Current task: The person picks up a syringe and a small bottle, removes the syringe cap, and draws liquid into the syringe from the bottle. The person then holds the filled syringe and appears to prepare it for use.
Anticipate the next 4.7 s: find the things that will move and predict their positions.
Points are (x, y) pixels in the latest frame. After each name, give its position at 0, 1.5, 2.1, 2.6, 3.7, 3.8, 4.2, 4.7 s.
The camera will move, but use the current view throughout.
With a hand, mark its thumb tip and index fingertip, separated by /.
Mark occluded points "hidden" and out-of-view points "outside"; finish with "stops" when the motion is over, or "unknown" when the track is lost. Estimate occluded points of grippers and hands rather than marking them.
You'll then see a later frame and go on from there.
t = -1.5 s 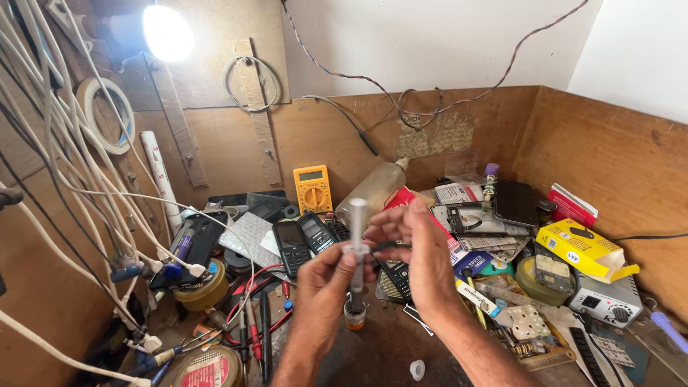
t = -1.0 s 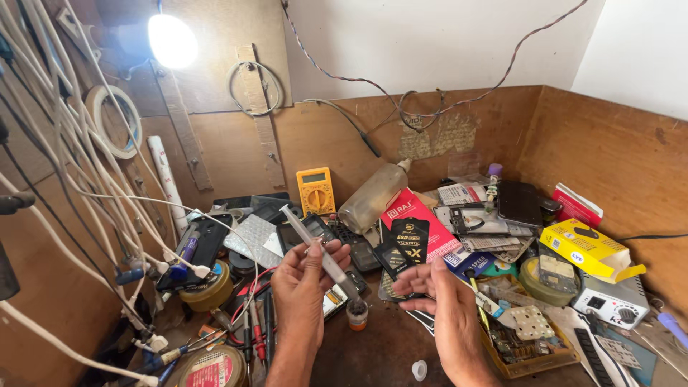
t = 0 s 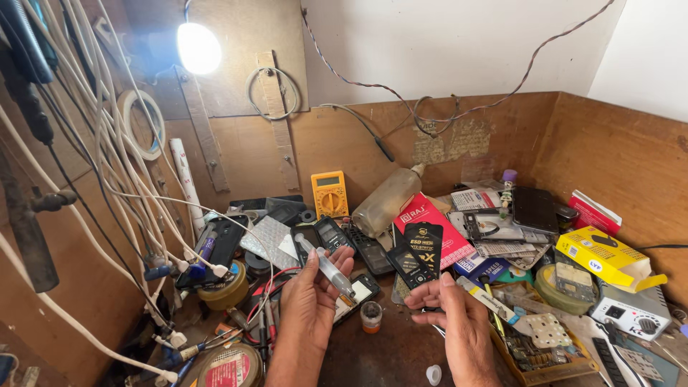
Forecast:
syringe barrel with blue label: (334, 275) (339, 282) (336, 285) (341, 265) (363, 247) (364, 249) (368, 252) (366, 255)
clear syringe plunger: (305, 245) (292, 275) (289, 277) (344, 222) (392, 290) (392, 293) (390, 299) (391, 304)
left hand: (310, 253)/(327, 256) (303, 267)/(321, 268) (304, 271)/(317, 273) (335, 252)/(346, 243) (346, 229)/(364, 233) (347, 229)/(364, 235) (349, 240)/(367, 244) (348, 244)/(367, 249)
right hand: (452, 277)/(417, 297) (404, 315)/(384, 288) (404, 316)/(396, 292) (436, 293)/(422, 283) (410, 261)/(402, 281) (410, 254)/(399, 270) (413, 250)/(373, 247) (415, 253)/(373, 253)

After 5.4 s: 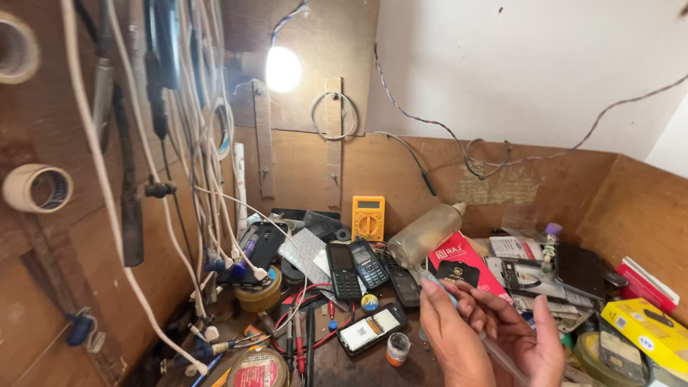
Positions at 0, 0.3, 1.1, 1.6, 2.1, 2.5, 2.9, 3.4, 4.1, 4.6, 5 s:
syringe barrel with blue label: (446, 297) (443, 305) (431, 309) (436, 326) (439, 347) stops
clear syringe plunger: (503, 360) (498, 366) (481, 375) (510, 382) outside outside outside outside outside outside (494, 384)
left hand: (427, 285)/(457, 293) (419, 292)/(450, 301) (408, 303)/(437, 311) (429, 324)/(459, 329) (419, 343)/(449, 344) (415, 346)/(445, 344) (416, 344)/(444, 340) (413, 343)/(440, 339) (412, 341)/(439, 336) stops
right hand: (546, 298)/(478, 292) (537, 306)/(464, 304) (524, 315)/(456, 314) (543, 320)/(484, 333) (529, 320)/(469, 342) (528, 319)/(467, 344) (524, 316)/(463, 340) (522, 315)/(460, 340) (514, 314)/(458, 339) (512, 313)/(457, 341) (510, 309)/(459, 339)

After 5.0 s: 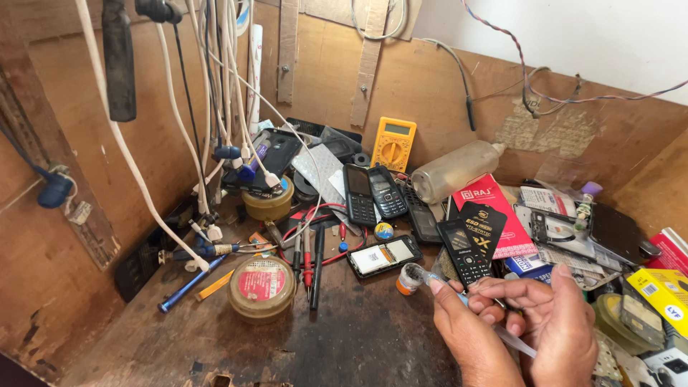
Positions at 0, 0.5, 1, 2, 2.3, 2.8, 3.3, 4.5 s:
syringe barrel with blue label: (454, 293) (453, 295) (454, 292) (448, 292) (451, 293) (467, 295) (476, 310) (468, 299)
clear syringe plunger: (517, 343) (514, 343) (513, 340) (504, 334) (507, 339) (528, 336) (533, 345) (531, 327)
left hand: (429, 283)/(461, 282) (428, 284)/(463, 282) (429, 283)/(462, 281) (426, 283)/(460, 283) (428, 282)/(461, 283) (440, 288)/(471, 287) (441, 290)/(466, 281) (423, 317)/(400, 300)
right hand: (566, 267)/(488, 291) (560, 262)/(487, 293) (559, 262)/(490, 291) (549, 259)/(489, 292) (554, 265)/(489, 296) (578, 250)/(492, 281) (591, 257)/(497, 283) (507, 308)/(494, 304)

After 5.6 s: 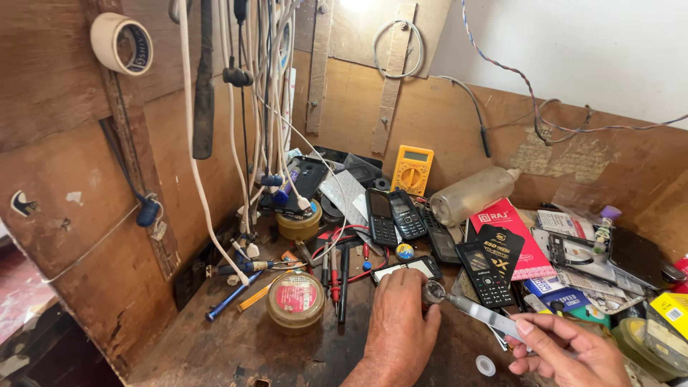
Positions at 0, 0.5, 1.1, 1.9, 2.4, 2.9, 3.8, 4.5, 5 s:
syringe barrel with blue label: (489, 316) (489, 315) (488, 308) (485, 304) (486, 303) (490, 297) (485, 298) (476, 307) (511, 305)
clear syringe plunger: (559, 349) (561, 348) (558, 336) (555, 322) (555, 321) (557, 315) (546, 310) hidden hidden
right hand: (527, 325)/(517, 323) (524, 323)/(514, 317) (530, 321)/(509, 315) (523, 313)/(516, 301) (519, 316)/(514, 297) (523, 310)/(519, 292) (518, 312)/(512, 289) (517, 324)/(505, 309) (547, 336)/(540, 313)

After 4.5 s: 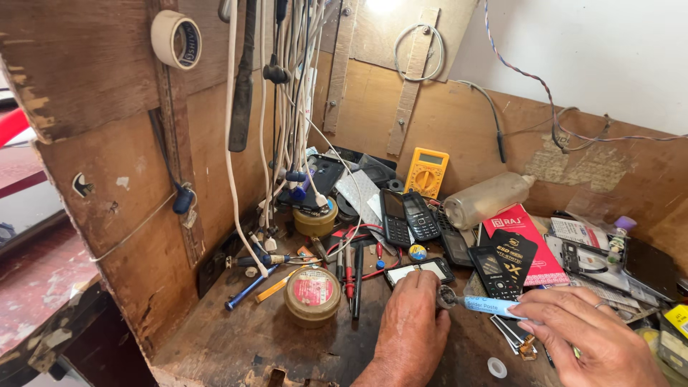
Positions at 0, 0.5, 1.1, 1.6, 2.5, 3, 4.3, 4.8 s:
syringe barrel with blue label: (493, 306) (525, 308) (501, 287) (489, 311) (497, 313) (492, 253) (475, 194) (426, 252)
clear syringe plunger: hidden hidden hidden hidden hidden (543, 307) (492, 324) (492, 324)
left hand: (441, 315)/(436, 288) (444, 311)/(430, 283) (523, 309)/(504, 284) (495, 327)/(486, 295) (475, 335)/(487, 297) (501, 240)/(501, 243) (484, 195)/(486, 208) (437, 254)/(435, 263)
right hand: (534, 325)/(523, 309) (561, 340)/(554, 317) (515, 333)/(507, 319) (532, 328)/(528, 287) (516, 351)/(544, 302) (493, 324)/(478, 330) (511, 354)/(506, 347) (528, 310)/(499, 283)

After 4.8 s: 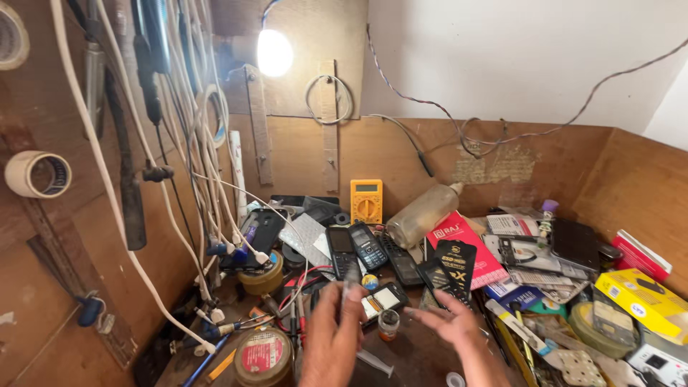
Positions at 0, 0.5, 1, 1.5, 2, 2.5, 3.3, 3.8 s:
syringe barrel with blue label: (349, 290) (353, 311) (358, 308) (373, 311) (369, 313) (369, 318) (391, 357) (397, 362)
left hand: (357, 290)/(362, 297) (371, 315)/(361, 307) (387, 334)/(356, 286) (388, 337)/(362, 283) (386, 336)/(351, 284) (382, 329)/(352, 273) (393, 370)/(393, 306) (387, 377)/(389, 299)
right hand: (458, 317)/(435, 294) (411, 348)/(419, 302) (429, 351)/(426, 298) (419, 367)/(400, 313) (418, 376)/(400, 327) outside/(416, 346) (451, 374)/(424, 353) (449, 374)/(427, 357)

